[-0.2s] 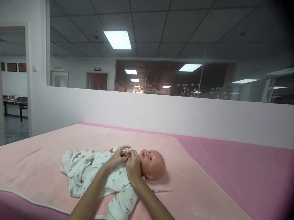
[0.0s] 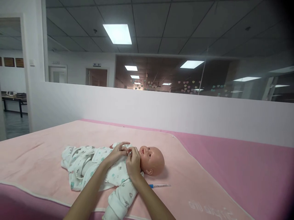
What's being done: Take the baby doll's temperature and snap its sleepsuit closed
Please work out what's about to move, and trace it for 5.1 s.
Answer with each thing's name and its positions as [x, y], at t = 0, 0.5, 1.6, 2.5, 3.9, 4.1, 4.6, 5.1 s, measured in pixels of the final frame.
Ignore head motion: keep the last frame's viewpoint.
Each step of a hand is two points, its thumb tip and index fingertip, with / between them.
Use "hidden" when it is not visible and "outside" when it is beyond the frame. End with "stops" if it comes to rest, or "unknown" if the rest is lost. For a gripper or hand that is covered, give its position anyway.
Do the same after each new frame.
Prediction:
left hand: [128, 154]/[131, 144] [128, 154]/[131, 144] [128, 153]/[130, 146] [127, 153]/[128, 149] [128, 153]/[127, 149] [129, 153]/[129, 149] [115, 158]/[119, 152] [116, 156]/[118, 149]
right hand: [131, 156]/[127, 153] [130, 157]/[127, 152] [130, 157]/[129, 149] [129, 154]/[130, 148] [129, 156]/[127, 150] [130, 155]/[126, 150] [125, 156]/[121, 150] [117, 159]/[115, 151]

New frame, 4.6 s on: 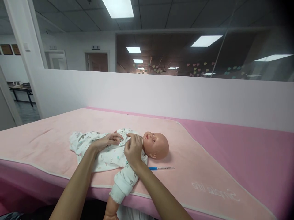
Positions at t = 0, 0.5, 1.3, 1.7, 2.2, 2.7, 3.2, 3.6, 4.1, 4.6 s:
left hand: [120, 143]/[124, 138] [120, 141]/[122, 135] [119, 139]/[119, 132] [119, 139]/[119, 132] [120, 138]/[119, 132] [119, 138]/[119, 133] [120, 139]/[119, 134] [115, 138]/[118, 134] [107, 147]/[114, 136] [107, 144]/[113, 132]
right hand: [129, 141]/[126, 136] [122, 144]/[119, 137] [121, 144]/[120, 140] [121, 143]/[119, 142] [121, 143]/[119, 142] [121, 142]/[122, 138] [123, 141]/[122, 140] [123, 143]/[122, 143] [109, 147]/[107, 145] [108, 145]/[105, 140]

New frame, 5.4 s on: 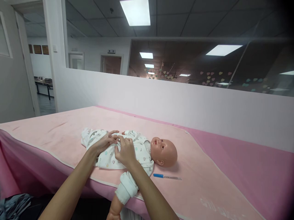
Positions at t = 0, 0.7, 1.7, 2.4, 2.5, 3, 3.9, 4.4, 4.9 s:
white patterned baby sleepsuit: [115, 155] [115, 155] [114, 155] [120, 154] stops
left hand: [116, 142]/[119, 131] [116, 141]/[120, 131] [116, 142]/[120, 132] [128, 140]/[127, 139] [132, 138]/[132, 136] [142, 143]/[143, 141] [135, 129]/[137, 129] [133, 133]/[137, 131] [133, 136]/[137, 134]
right hand: [118, 146]/[115, 138] [117, 144]/[116, 139] [119, 142]/[117, 138] [184, 181]/[179, 175] [182, 180]/[177, 178] [184, 180]/[183, 187] [145, 132]/[147, 137] [150, 137]/[148, 139] [147, 140]/[145, 142]

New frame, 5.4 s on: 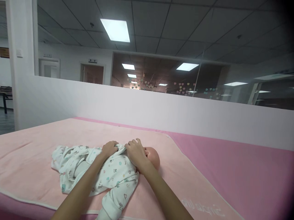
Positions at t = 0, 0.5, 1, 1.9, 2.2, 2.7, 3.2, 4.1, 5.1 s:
left hand: [115, 148]/[119, 149] [114, 149]/[118, 148] [113, 149]/[118, 147] [113, 148]/[118, 147] [113, 148]/[118, 147] [114, 149]/[119, 147] [113, 148]/[119, 145] [113, 149]/[119, 146] [125, 150]/[125, 150]
right hand: [129, 149]/[127, 151] [145, 145]/[142, 147] [153, 150]/[150, 151] [153, 147]/[149, 149] [156, 151]/[152, 147] [154, 144]/[152, 145] [152, 147]/[148, 149] [154, 146]/[148, 148] [156, 144]/[154, 143]

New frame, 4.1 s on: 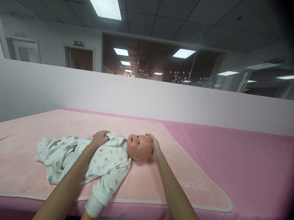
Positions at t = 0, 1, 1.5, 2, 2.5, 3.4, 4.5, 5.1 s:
glass thermometer with blue cap: hidden hidden hidden [126, 128] [125, 134] [146, 175] [149, 173] [149, 173]
left hand: [106, 138]/[112, 135] [117, 139]/[118, 139] [112, 132]/[114, 130] [116, 136]/[117, 136] [118, 142]/[118, 142] [113, 132]/[114, 133] [116, 141]/[118, 142] [115, 143]/[117, 144]
right hand: [147, 134]/[141, 136] [149, 132]/[147, 131] unknown

